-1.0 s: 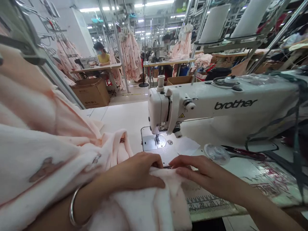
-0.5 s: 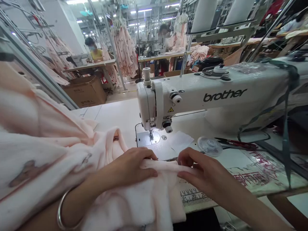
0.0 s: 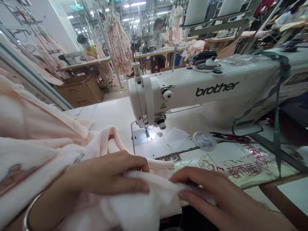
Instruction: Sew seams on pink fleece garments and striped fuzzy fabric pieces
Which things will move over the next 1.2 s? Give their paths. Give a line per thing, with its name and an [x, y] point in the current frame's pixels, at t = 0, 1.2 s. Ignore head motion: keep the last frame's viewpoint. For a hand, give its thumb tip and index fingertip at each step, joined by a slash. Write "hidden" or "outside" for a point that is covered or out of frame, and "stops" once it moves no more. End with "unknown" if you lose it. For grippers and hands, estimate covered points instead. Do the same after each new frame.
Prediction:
pink fleece garment with bear print: [77, 164] [91, 160]
left hand: [150, 186]/[143, 182] [163, 163]/[160, 167]
right hand: [181, 188]/[172, 183] [173, 161]/[172, 161]

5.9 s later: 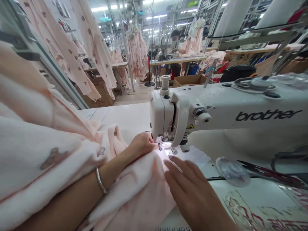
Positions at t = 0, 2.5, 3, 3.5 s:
pink fleece garment with bear print: [89, 160] hidden [24, 209] [64, 186]
left hand: [155, 148]/[150, 148] outside unknown

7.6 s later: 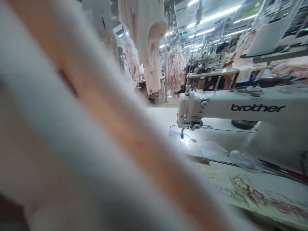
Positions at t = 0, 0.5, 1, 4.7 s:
pink fleece garment with bear print: hidden [136, 141] [148, 129] [140, 141]

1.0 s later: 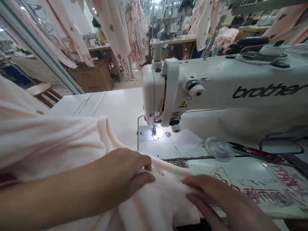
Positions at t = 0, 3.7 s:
pink fleece garment with bear print: [87, 154] [89, 163]
left hand: [150, 174]/[147, 176] [151, 129]/[148, 130]

